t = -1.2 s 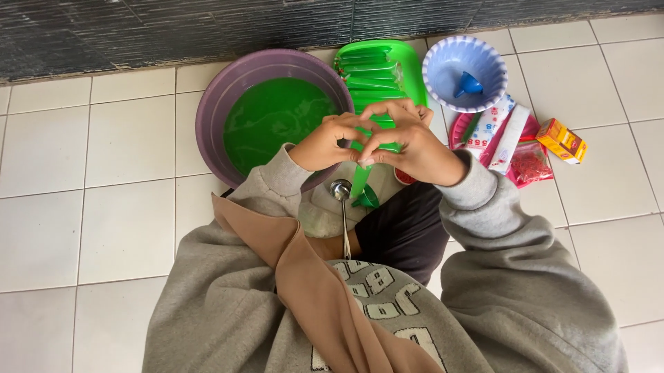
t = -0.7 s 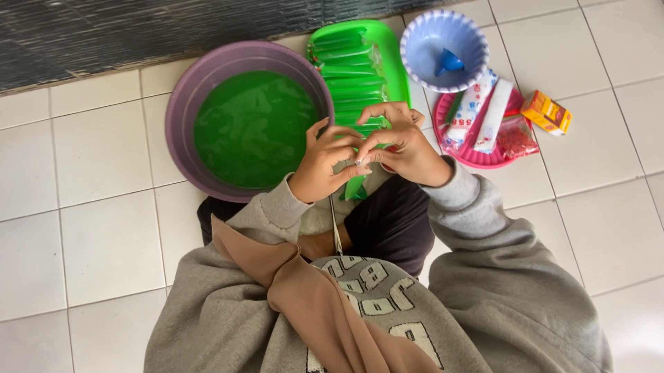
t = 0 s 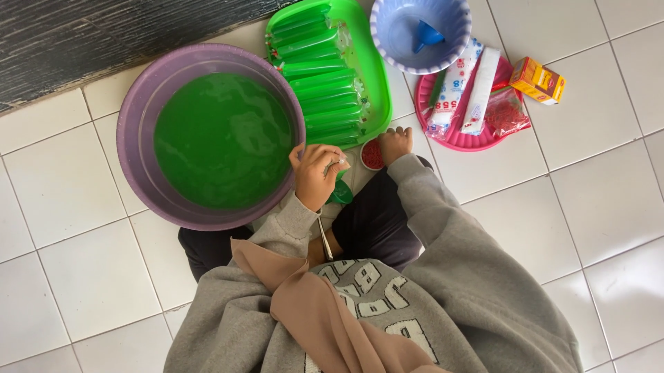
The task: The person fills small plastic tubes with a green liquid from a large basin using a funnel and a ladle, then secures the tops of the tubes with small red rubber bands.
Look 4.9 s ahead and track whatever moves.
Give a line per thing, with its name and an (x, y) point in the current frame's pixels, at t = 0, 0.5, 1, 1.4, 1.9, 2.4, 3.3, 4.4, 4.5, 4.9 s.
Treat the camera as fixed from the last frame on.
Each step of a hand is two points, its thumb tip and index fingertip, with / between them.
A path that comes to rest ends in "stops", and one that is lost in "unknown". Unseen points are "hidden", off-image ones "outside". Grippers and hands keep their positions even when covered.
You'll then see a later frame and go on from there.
plastic tube of green liquid: (340, 174) (334, 173) (320, 174) (286, 156) (288, 168) (335, 231) (287, 187) (266, 140) (261, 145) (292, 143)
small red rubber band: hidden hidden (330, 149) (308, 115) (306, 126) (301, 145) (290, 179) hidden hidden (275, 162)
left hand: (350, 161)/(340, 166) (347, 161)/(342, 164) (333, 171)/(326, 168) (281, 136)/(280, 133) (297, 135)/(288, 139) (344, 193)/(337, 192) (273, 159)/(278, 166) (266, 149)/(260, 151) (269, 150)/(264, 152) (268, 139)/(267, 143)
right hand: (382, 140)/(382, 142) (367, 137)/(369, 136) (337, 135)/(332, 143) (352, 89)/(361, 102) (355, 111)/(351, 129) (311, 203)/(317, 217) (318, 197)/(317, 204) (273, 191)/(260, 172) (277, 187)/(264, 169) (276, 177)/(279, 174)

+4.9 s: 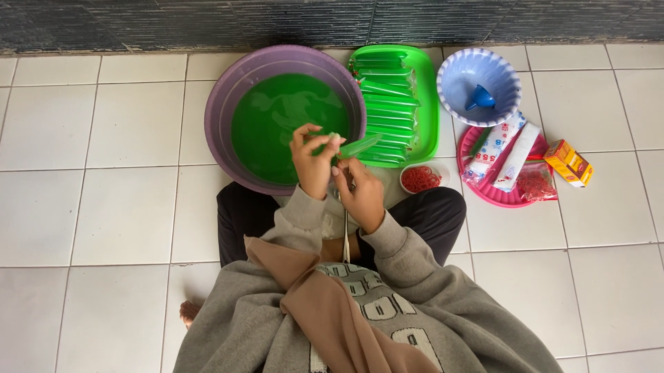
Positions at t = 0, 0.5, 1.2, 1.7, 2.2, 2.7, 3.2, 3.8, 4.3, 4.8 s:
plastic tube of green liquid: (358, 146) (366, 154) (358, 165) (359, 168) (361, 171) (357, 180) (362, 188) (373, 176) (365, 174) (359, 172)
small red rubber band: (338, 157) (342, 152) hidden hidden hidden hidden hidden hidden hidden (356, 162)
left hand: (340, 137)/(337, 141) (333, 135)/(338, 140) (361, 151)/(356, 153) (331, 138)/(331, 147) (362, 162)/(359, 163) (366, 172)/(364, 165) (367, 173)/(364, 170) (367, 158)/(368, 158) (360, 161)/(363, 162) (349, 164)/(342, 157)
right hand: (335, 171)/(338, 168) (369, 168)/(357, 181) (355, 166)/(351, 157) (357, 168)/(358, 168) (366, 174)/(371, 172) (367, 178)/(366, 172) (367, 176)/(363, 169) (378, 156)/(393, 150) (366, 157)/(381, 135) (356, 163)/(376, 137)

